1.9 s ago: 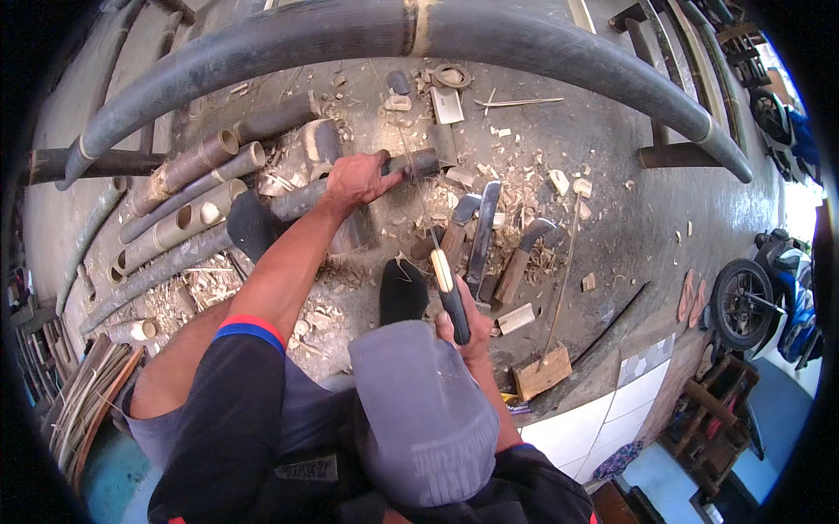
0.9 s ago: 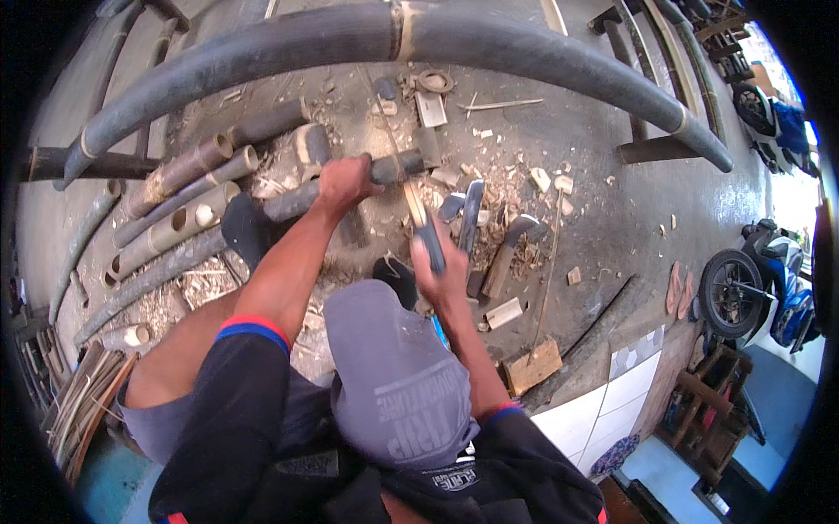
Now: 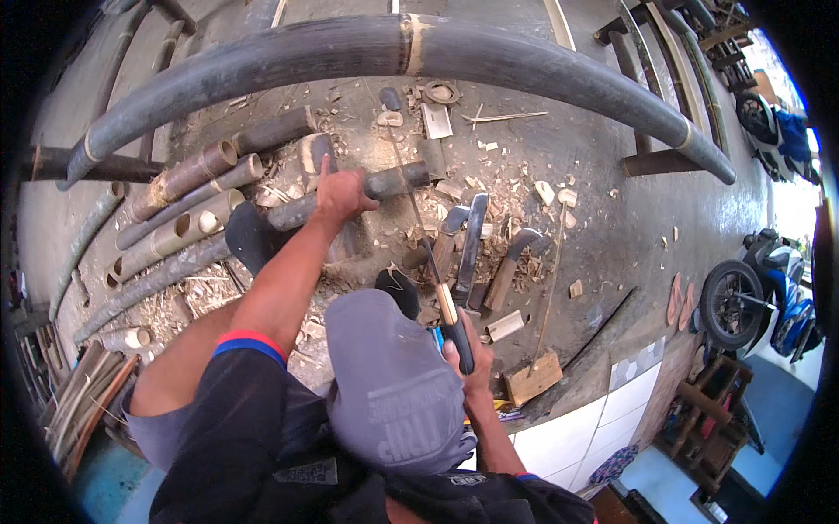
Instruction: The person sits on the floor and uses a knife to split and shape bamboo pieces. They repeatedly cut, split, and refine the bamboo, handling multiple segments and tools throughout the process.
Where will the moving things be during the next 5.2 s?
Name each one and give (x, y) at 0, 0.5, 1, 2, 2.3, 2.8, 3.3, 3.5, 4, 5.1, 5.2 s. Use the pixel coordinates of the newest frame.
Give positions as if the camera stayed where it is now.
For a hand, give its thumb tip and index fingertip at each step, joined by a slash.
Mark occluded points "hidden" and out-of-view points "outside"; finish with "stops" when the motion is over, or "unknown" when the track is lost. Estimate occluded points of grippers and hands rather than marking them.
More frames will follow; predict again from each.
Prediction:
hacksaw with black and yellow handle: (431, 257) (428, 258) (427, 249) (418, 224) (424, 245) (426, 249) (432, 260) (408, 179) (406, 169) (420, 246) (428, 261)
right hand: (442, 325)/(459, 290) (437, 326)/(455, 291) (440, 323)/(454, 289) (433, 295)/(446, 264) (435, 314)/(451, 280) (442, 318)/(455, 282) (447, 334)/(461, 300) (421, 249)/(428, 231) (420, 242)/(429, 217) (435, 312)/(447, 279) (444, 341)/(459, 306)

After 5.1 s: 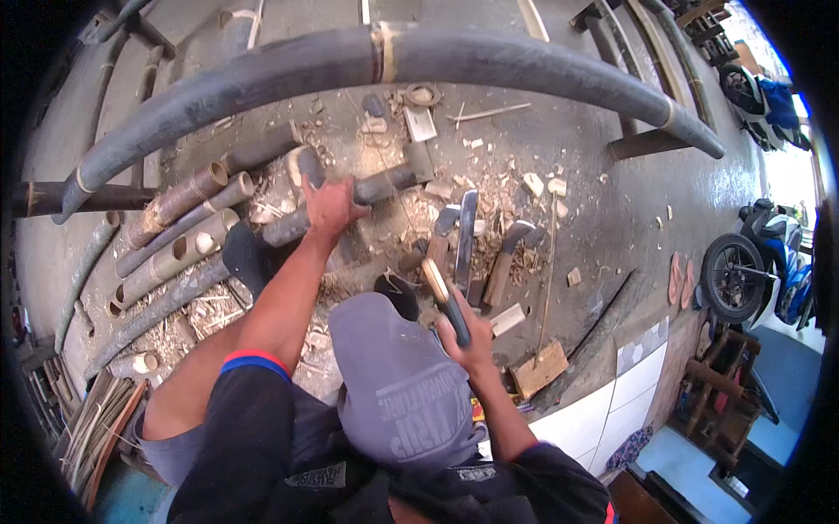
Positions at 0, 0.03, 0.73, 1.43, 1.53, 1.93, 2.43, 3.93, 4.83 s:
hacksaw with black and yellow handle: (418, 245) (427, 259) (409, 192) (406, 214) (429, 254) (412, 226) (416, 234) (420, 246) (406, 209)
right hand: (438, 309)/(447, 276) (449, 338)/(461, 302) (425, 252)/(435, 223) (425, 280)/(434, 246) (449, 324)/(461, 287) (433, 297)/(441, 263) (436, 304)/(444, 273) (439, 330)/(455, 292) (418, 269)/(428, 238)

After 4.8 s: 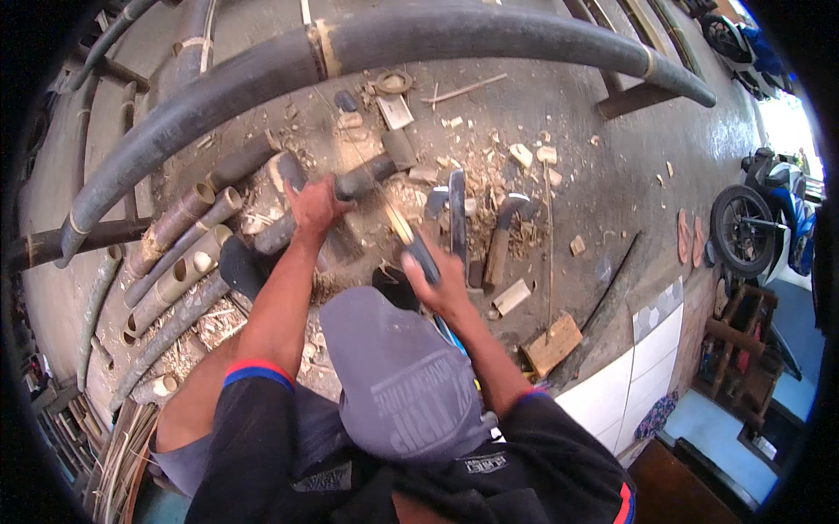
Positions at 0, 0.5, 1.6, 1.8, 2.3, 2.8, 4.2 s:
hacksaw with black and yellow handle: (387, 203) (390, 209) (416, 254) (391, 197) (389, 192) (390, 195) (419, 250)
right hand: (407, 263)/(415, 229) (413, 272)/(422, 235) (440, 327)/(452, 286) (411, 255)/(417, 223) (409, 251)/(416, 217) (409, 254)/(416, 224) (447, 325)/(456, 289)

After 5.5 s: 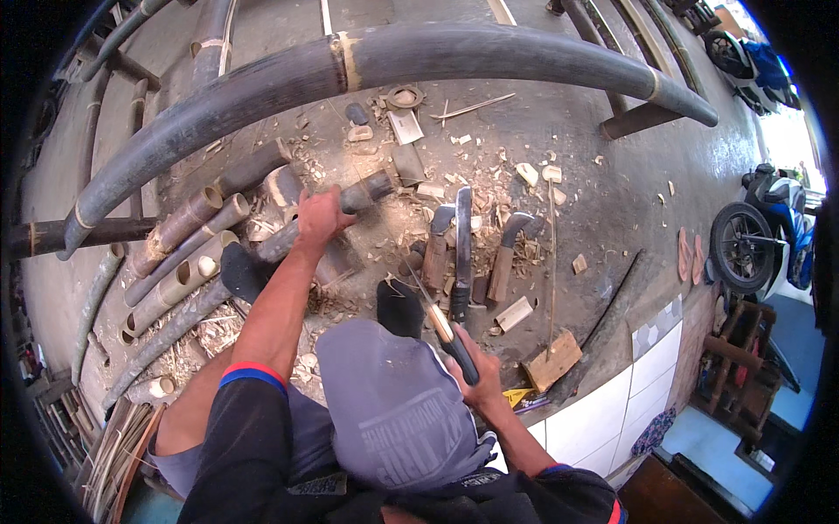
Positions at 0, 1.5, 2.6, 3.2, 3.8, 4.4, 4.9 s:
hacksaw with black and yellow handle: (417, 279) (409, 273) (396, 243) (371, 192) (370, 205) (377, 223) (382, 226)
right hand: (443, 352)/(454, 316) (433, 341)/(445, 305) (416, 304)/(426, 269) (385, 241)/(398, 215) (394, 271)/(403, 240) (398, 282)/(406, 249) (401, 285)/(411, 251)

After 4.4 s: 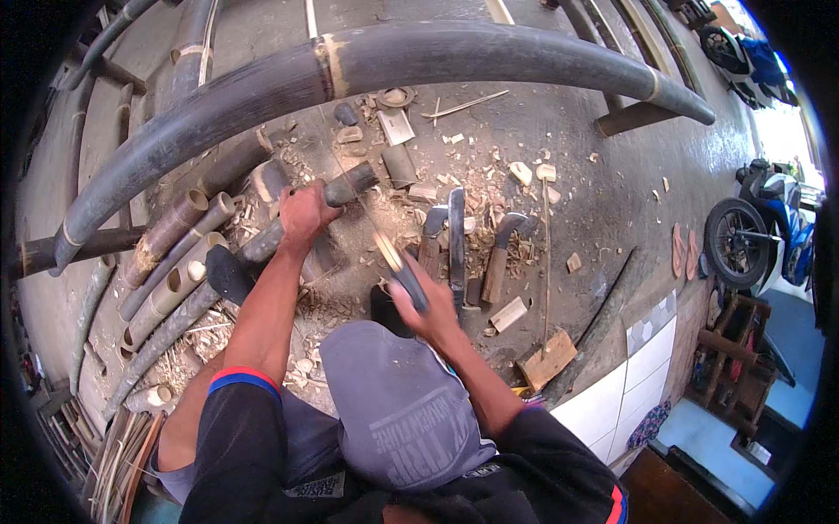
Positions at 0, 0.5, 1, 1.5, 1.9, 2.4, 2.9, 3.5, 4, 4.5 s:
hacksaw with black and yellow handle: (374, 228) (378, 231) (371, 222) (366, 215) (354, 181) (359, 185) (366, 199) (362, 199) stops
right hand: (395, 289)/(403, 255) (398, 292)/(409, 256) (392, 283)/(403, 250) (385, 275)/(397, 242) (367, 235)/(379, 207) (370, 234)/(381, 205) (385, 255)/(394, 227) (378, 255)/(389, 226) (382, 260)/(392, 230) (379, 249)/(389, 218)

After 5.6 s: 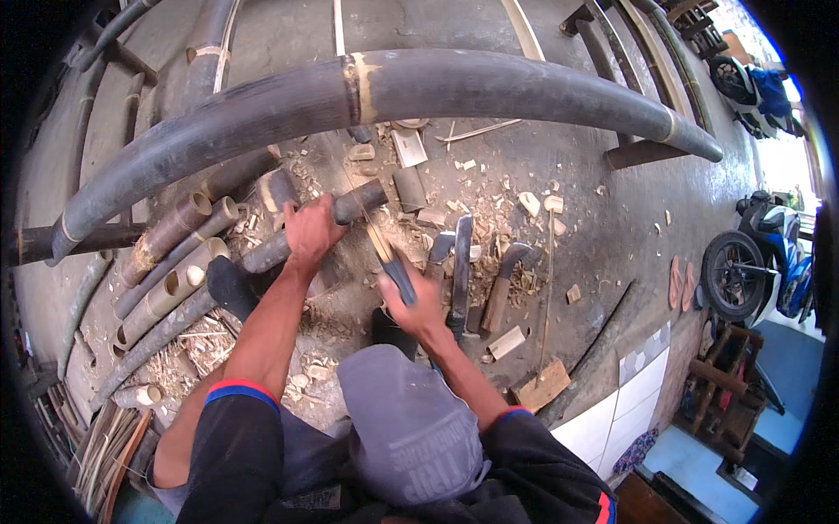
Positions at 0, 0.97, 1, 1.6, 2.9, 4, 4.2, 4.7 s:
hacksaw with black and yellow handle: (368, 223) (369, 222) (370, 232) (388, 263) (399, 287) (382, 246) (393, 267) (394, 265)
right hand: (384, 283)/(396, 251) (387, 289)/(398, 257) (387, 293)/(399, 260) (405, 330)/(417, 296) (419, 354)/(431, 320) (398, 307)/(409, 276) (413, 331)/(423, 296) (412, 328)/(424, 294)

